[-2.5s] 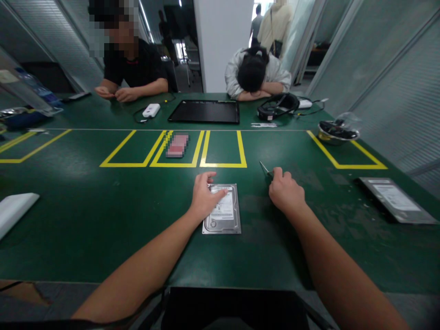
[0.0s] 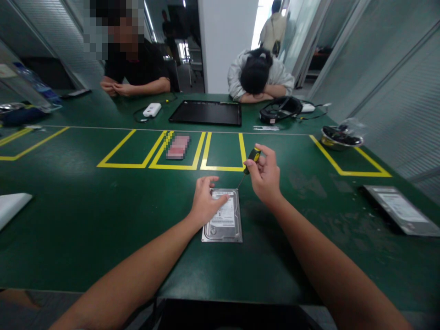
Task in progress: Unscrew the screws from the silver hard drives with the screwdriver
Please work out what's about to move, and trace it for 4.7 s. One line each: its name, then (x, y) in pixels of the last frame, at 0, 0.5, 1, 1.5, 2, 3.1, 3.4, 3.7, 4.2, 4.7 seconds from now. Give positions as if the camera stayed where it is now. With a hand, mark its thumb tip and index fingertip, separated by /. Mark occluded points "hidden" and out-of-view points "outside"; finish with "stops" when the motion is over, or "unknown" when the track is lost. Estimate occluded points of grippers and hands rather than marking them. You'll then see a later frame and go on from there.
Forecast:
black and yellow screwdriver: (251, 160) (247, 165) (246, 165) (246, 164) (246, 166) (243, 169) stops
right hand: (249, 161)/(254, 146) (242, 168)/(248, 153) (242, 168)/(248, 154) (244, 161)/(249, 156) (243, 160)/(250, 160) (246, 164)/(239, 159) (247, 163)/(238, 158) (242, 164)/(242, 160) stops

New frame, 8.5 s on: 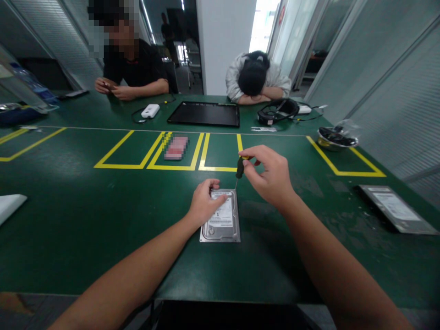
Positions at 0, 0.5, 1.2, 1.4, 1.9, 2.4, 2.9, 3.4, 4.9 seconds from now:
left hand: (224, 195)/(219, 182) (224, 195)/(219, 183) (225, 195)/(221, 183) (226, 196)/(225, 187) (231, 193)/(232, 191) stops

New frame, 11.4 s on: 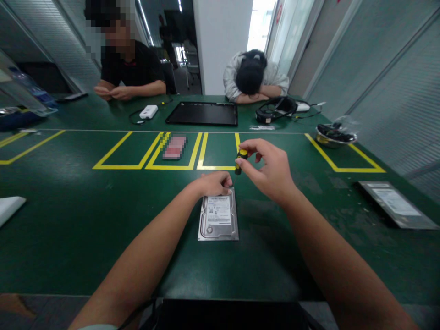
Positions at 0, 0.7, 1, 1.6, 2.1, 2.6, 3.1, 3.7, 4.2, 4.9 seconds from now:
black and yellow screwdriver: (239, 165) (251, 164) (251, 177) (253, 183) (253, 185) (253, 184) (253, 184) (253, 184) (251, 185) (252, 190)
left hand: (228, 193)/(228, 187) (228, 193)/(227, 187) (228, 193)/(227, 186) (228, 193)/(228, 187) (228, 191)/(222, 179) (214, 241)/(211, 215) (213, 243)/(219, 219) (211, 189)/(212, 191) (220, 192)/(205, 181) (223, 196)/(209, 188)
right hand: (241, 160)/(239, 150) (249, 163)/(248, 160) (254, 180)/(253, 173) (253, 197)/(253, 191) (254, 197)/(253, 191) (253, 198)/(252, 191) (253, 197)/(252, 191) (252, 197)/(251, 192) (250, 197)/(250, 189) (324, 200)/(326, 204)

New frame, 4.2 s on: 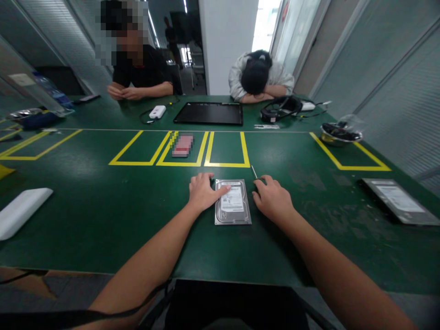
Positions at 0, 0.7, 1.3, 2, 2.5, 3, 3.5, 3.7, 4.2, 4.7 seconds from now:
left hand: (228, 186)/(213, 176) (230, 189)/(217, 183) (230, 189)/(217, 183) (230, 189)/(217, 183) (229, 190)/(217, 183) (229, 190)/(218, 183) (226, 190)/(219, 183) (221, 187)/(218, 180) (230, 191)/(232, 190) (231, 195)/(235, 193)
right hand: (255, 192)/(256, 184) (328, 196)/(329, 199) (355, 179)/(352, 182) (356, 178)/(349, 184) (346, 164)/(344, 166) (253, 176)/(251, 180) (229, 194)/(228, 197) (231, 192)/(230, 196) (232, 191)/(233, 197) (234, 191)/(235, 197)

